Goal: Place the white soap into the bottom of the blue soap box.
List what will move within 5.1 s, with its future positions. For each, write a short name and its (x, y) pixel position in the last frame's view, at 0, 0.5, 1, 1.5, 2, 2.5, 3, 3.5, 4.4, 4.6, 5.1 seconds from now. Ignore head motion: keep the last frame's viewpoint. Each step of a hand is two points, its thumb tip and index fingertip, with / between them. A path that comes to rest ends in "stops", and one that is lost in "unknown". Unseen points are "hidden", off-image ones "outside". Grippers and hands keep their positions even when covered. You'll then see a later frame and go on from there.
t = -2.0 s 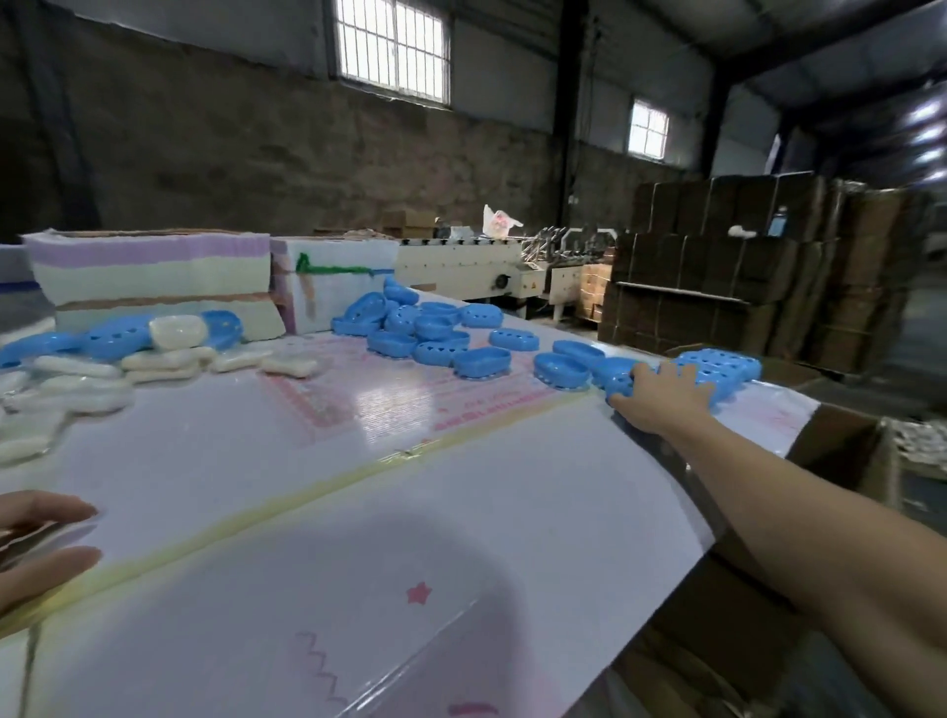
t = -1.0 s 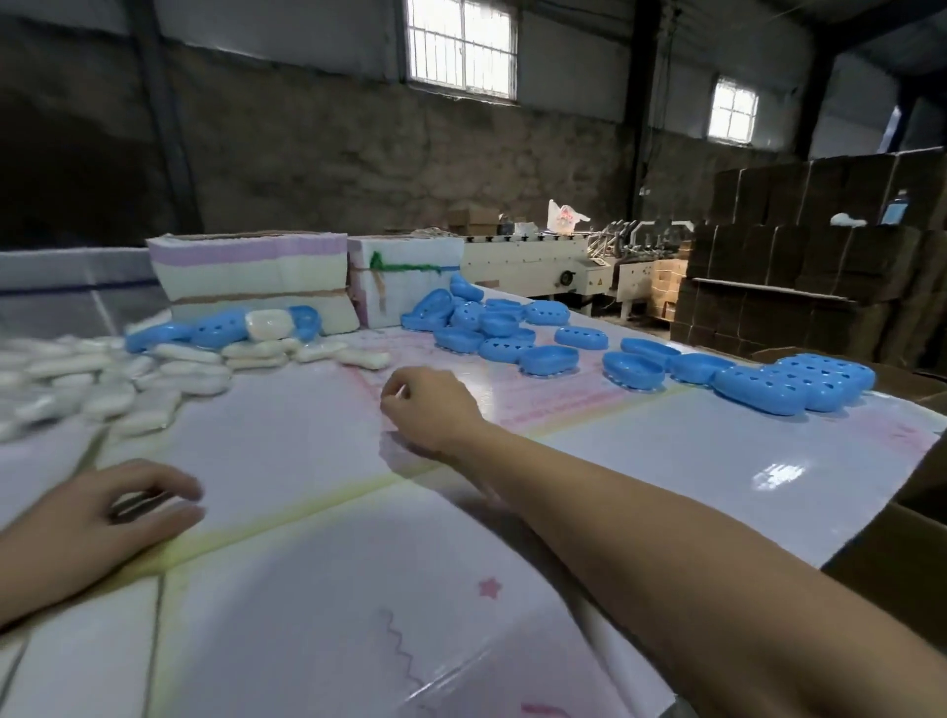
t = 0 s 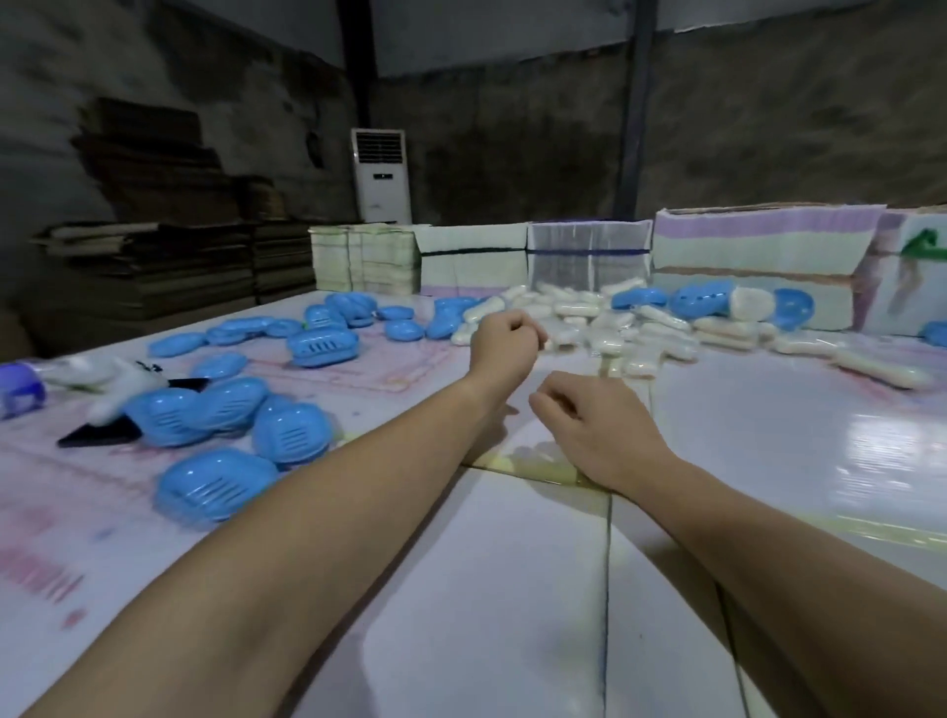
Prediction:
blue slotted soap box bottom: (323, 343) (323, 339) (345, 340) (427, 351) (714, 418) (787, 438) (813, 455) (810, 445) (826, 453) (839, 461) (842, 464)
white wrapped soap bar: (882, 370) (882, 370) (882, 370) (882, 370) (882, 370) (882, 370) (870, 367) (858, 363) (810, 426) (789, 437) (788, 450)
blue slotted soap box bottom: (324, 354) (365, 363) (398, 371) (425, 377) (414, 375) stops
blue soap box bottom: (324, 361) (365, 372) (398, 380) (425, 387) (416, 388) stops
left hand: (520, 342)/(546, 345) (356, 362)/(338, 336) (327, 359)/(329, 354) (405, 339)/(415, 337) (685, 399)/(678, 405) (756, 464)/(754, 422) (796, 479)/(759, 460) (792, 479)/(775, 427) (791, 474)/(751, 398) (787, 472)/(750, 411) (776, 470)/(749, 428)
right hand: (538, 394)/(547, 422) (481, 426)/(465, 422) (482, 431)/(466, 426) (491, 421)/(476, 420) (704, 323)/(692, 325) (760, 397)/(746, 407) (819, 390)/(819, 386) (848, 373)/(900, 342) (823, 425)/(812, 383) (796, 438)/(781, 390) (860, 465)/(846, 451)

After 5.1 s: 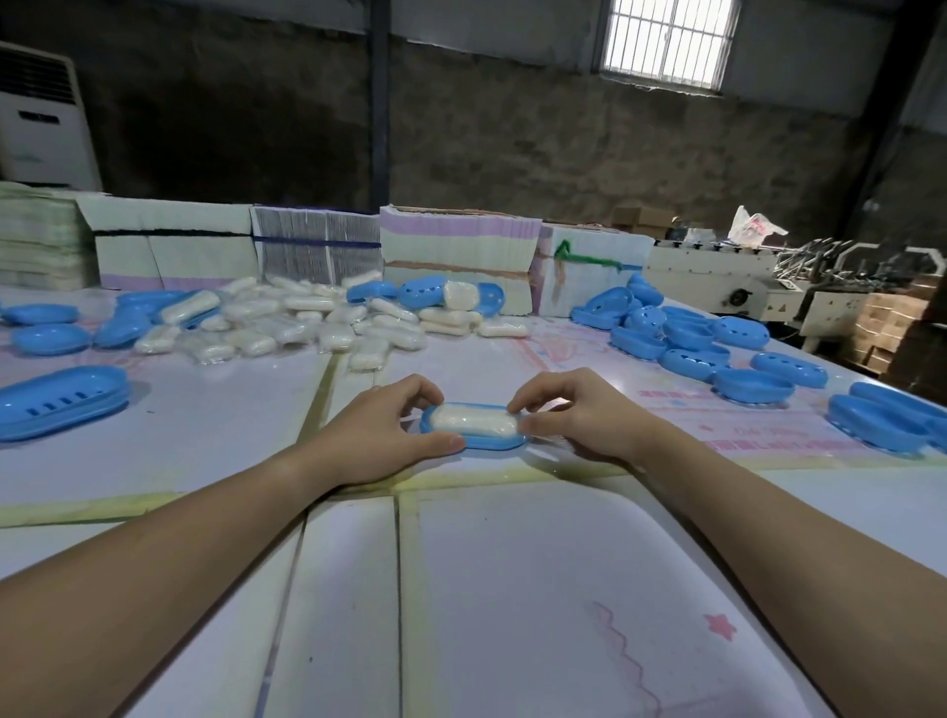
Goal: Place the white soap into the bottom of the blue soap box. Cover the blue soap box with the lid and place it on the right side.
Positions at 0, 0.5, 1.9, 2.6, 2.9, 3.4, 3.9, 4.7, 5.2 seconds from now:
white wrapped soap bar: (473, 420) (473, 422) (485, 424) (506, 421) (493, 421) (482, 427) hidden hidden hidden
blue perforated soap box lid: (752, 386) (752, 386) (752, 386) (684, 376) (529, 338) (496, 401) (481, 414) (473, 417) (473, 409)
left hand: (462, 440)/(444, 407) (462, 437)/(446, 398) (466, 447)/(457, 411) (470, 448)/(471, 416) (467, 448)/(465, 413) (468, 445)/(454, 398) (464, 443)/(451, 388) (459, 440)/(458, 380) (465, 439)/(456, 389)
right hand: (517, 423)/(508, 414) (514, 431)/(503, 419) (638, 385)/(645, 361) (665, 391)/(655, 383) (558, 319)/(555, 286) (510, 376)/(503, 369) (493, 428)/(486, 387) (502, 444)/(487, 392) (492, 446)/(477, 391)

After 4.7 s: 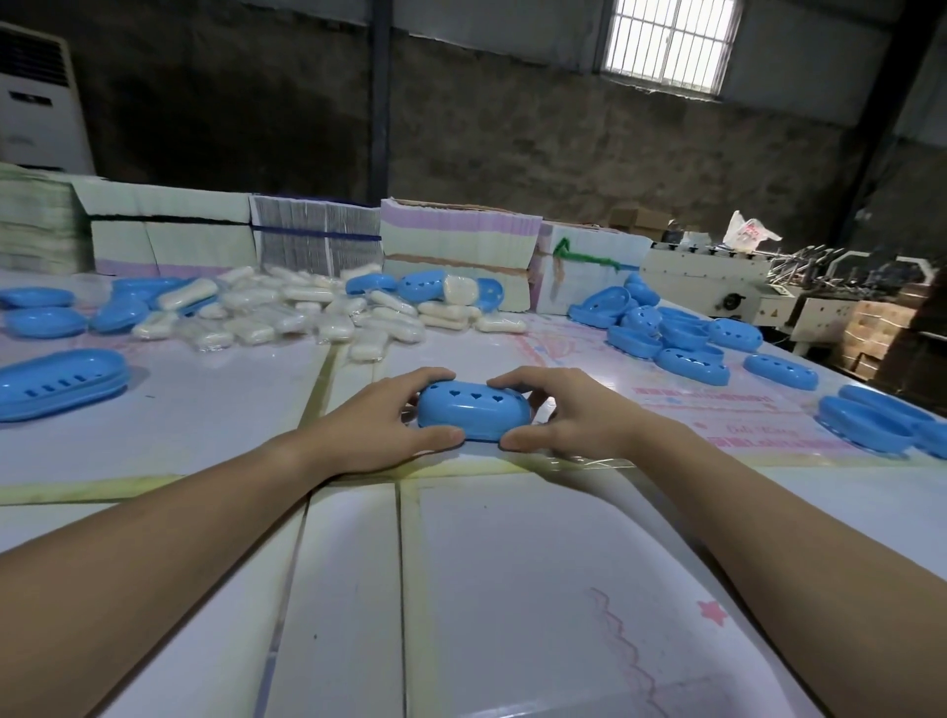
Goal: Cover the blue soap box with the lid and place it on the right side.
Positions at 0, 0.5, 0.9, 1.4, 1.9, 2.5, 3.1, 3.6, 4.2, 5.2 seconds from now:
blue slotted soap box bottom: (473, 435) (472, 424) (470, 423) (474, 447) (474, 448) (478, 451) (486, 425) (476, 420) (543, 395) outside
blue perforated soap box lid: (473, 409) (472, 400) (471, 401) (474, 416) (475, 415) (478, 419) (485, 402) (476, 394) (543, 376) outside
left hand: (459, 431)/(459, 373) (465, 430)/(457, 381) (475, 433)/(451, 396) (474, 456)/(475, 393) (467, 454)/(467, 385) (468, 449)/(471, 390) (463, 419)/(470, 386) (467, 418)/(460, 391) (456, 431)/(460, 375) unknown
right hand: (502, 435)/(487, 384) (491, 437)/(478, 384) (490, 430)/(474, 381) (469, 437)/(459, 387) (464, 427)/(463, 383) (471, 427)/(466, 390) (493, 439)/(480, 386) (488, 420)/(479, 387) (526, 396)/(518, 362) outside

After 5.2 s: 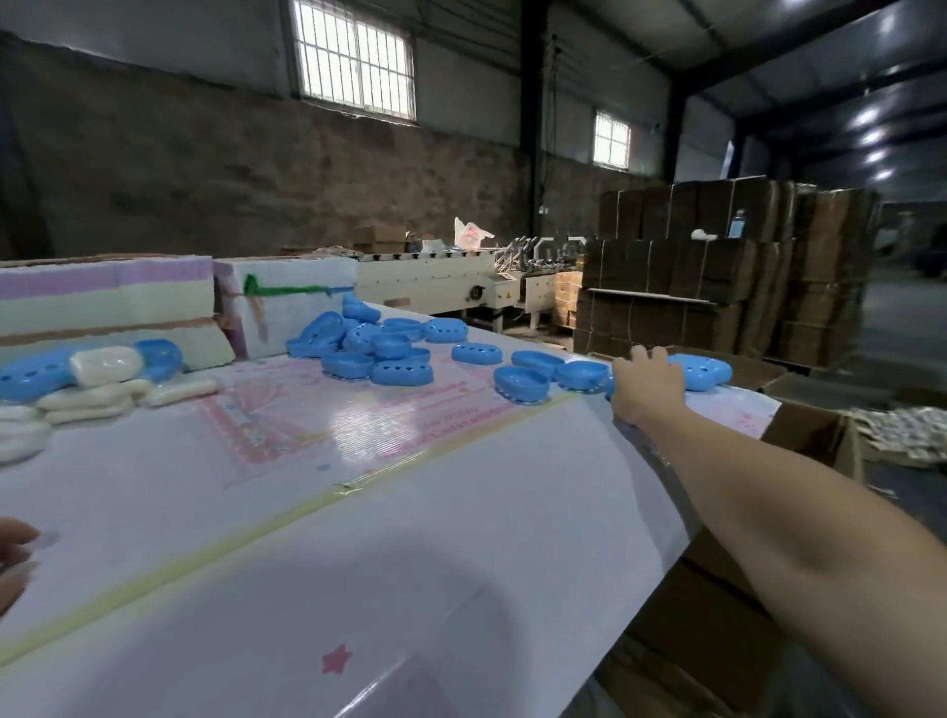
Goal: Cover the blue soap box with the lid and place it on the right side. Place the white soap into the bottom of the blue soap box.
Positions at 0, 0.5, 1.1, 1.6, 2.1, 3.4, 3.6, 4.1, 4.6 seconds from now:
blue slotted soap box bottom: (533, 427) (643, 405) hidden hidden hidden hidden hidden hidden hidden
blue perforated soap box lid: (532, 410) (643, 390) hidden hidden hidden hidden hidden hidden hidden
right hand: (619, 396)/(621, 373) (363, 400)/(365, 397) outside outside outside outside outside outside outside

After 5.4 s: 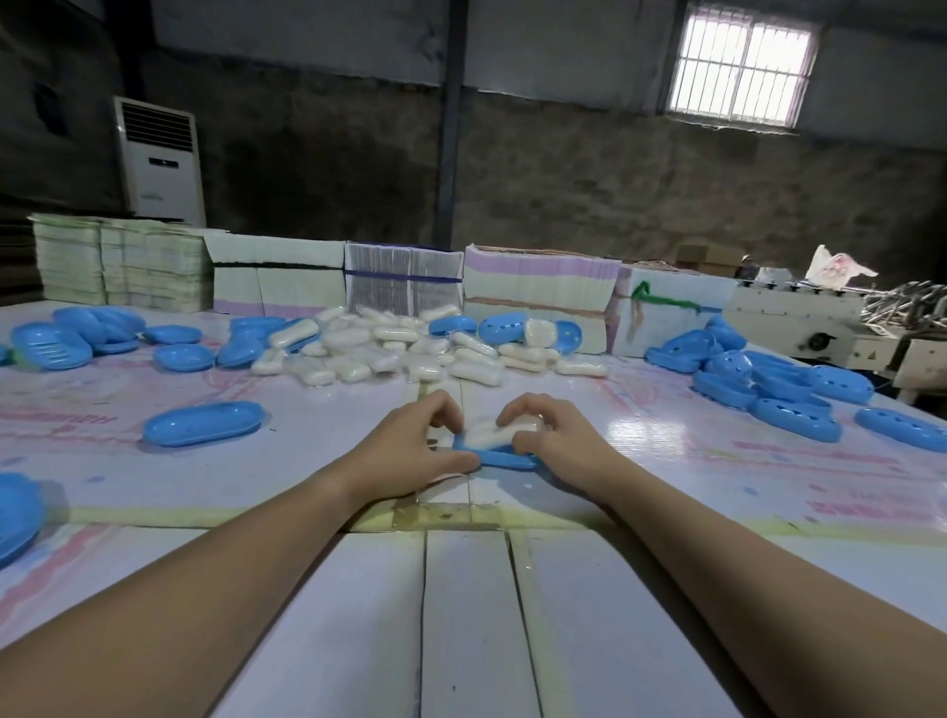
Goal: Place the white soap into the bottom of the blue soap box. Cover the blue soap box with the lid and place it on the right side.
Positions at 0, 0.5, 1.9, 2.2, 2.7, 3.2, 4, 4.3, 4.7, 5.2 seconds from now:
blue slotted soap box bottom: (500, 453) (504, 453) (502, 458) (502, 459) (508, 457) (598, 479) (601, 479) (609, 481) (621, 479) (606, 480)
white wrapped soap bar: (499, 434) (503, 440) (499, 443) (498, 444) (501, 445) (590, 466) (585, 467) (589, 467) (606, 466) (597, 467)
blue perforated soap box lid: hidden hidden hidden hidden hidden outside outside outside (827, 396) (645, 432)
left hand: (480, 460)/(464, 432) (478, 455)/(470, 421) (470, 453)/(466, 424) (472, 455)/(467, 428) (477, 460)/(469, 444) (562, 485)/(550, 459) (544, 483)/(535, 448) (550, 483)/(536, 447) (565, 479)/(569, 462) (560, 478)/(558, 456)
right hand: (513, 445)/(498, 428) (537, 447)/(528, 421) (535, 441)/(527, 435) (532, 440)/(526, 434) (535, 442)/(533, 440) (592, 430)/(582, 439) (945, 499)/outside (905, 488)/(899, 482) (700, 381)/(695, 369) (610, 401)/(591, 407)

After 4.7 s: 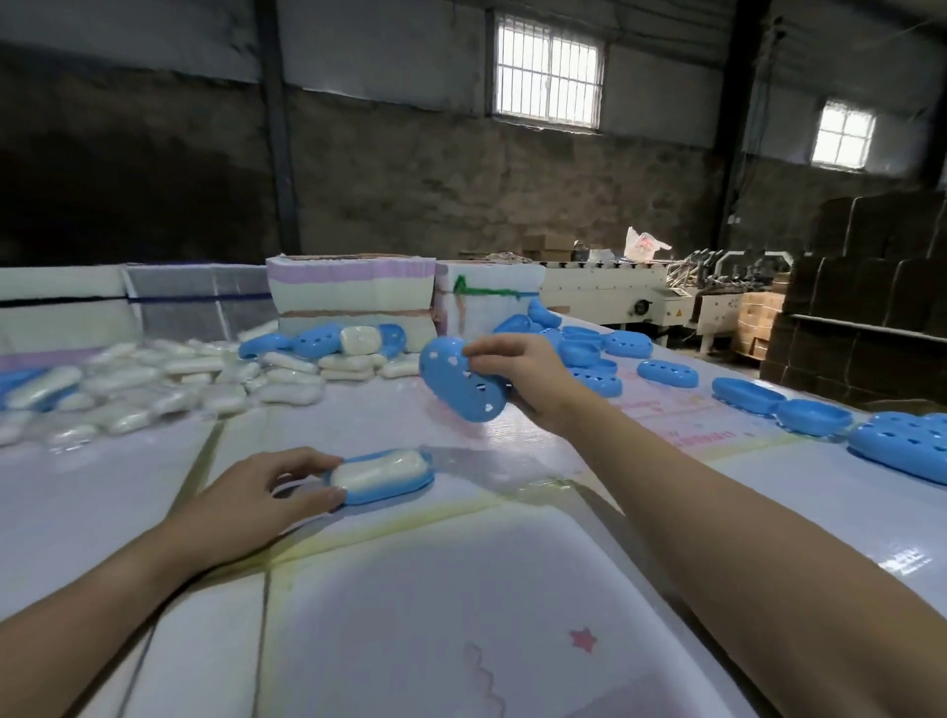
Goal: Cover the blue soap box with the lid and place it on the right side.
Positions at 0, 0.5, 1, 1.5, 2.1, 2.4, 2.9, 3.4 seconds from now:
blue slotted soap box bottom: (380, 483) (379, 484) (374, 489) (365, 491) (362, 488) (358, 491) (357, 492) (349, 496)
blue perforated soap box lid: (462, 379) (320, 445) (303, 451) (281, 486) (256, 499) (259, 498) (253, 508) (243, 516)
left hand: (343, 494)/(351, 474) (342, 493)/(344, 470) (351, 496)/(340, 475) (341, 495)/(320, 459) (329, 493)/(316, 438) (336, 498)/(325, 433) (330, 500)/(327, 436) (334, 503)/(326, 456)
right hand: (470, 368)/(461, 358) (395, 402)/(378, 411) (364, 453)/(355, 418) (382, 484)/(363, 444) (368, 482)/(344, 443) (371, 480)/(346, 445) (365, 482)/(343, 450) (357, 500)/(331, 449)

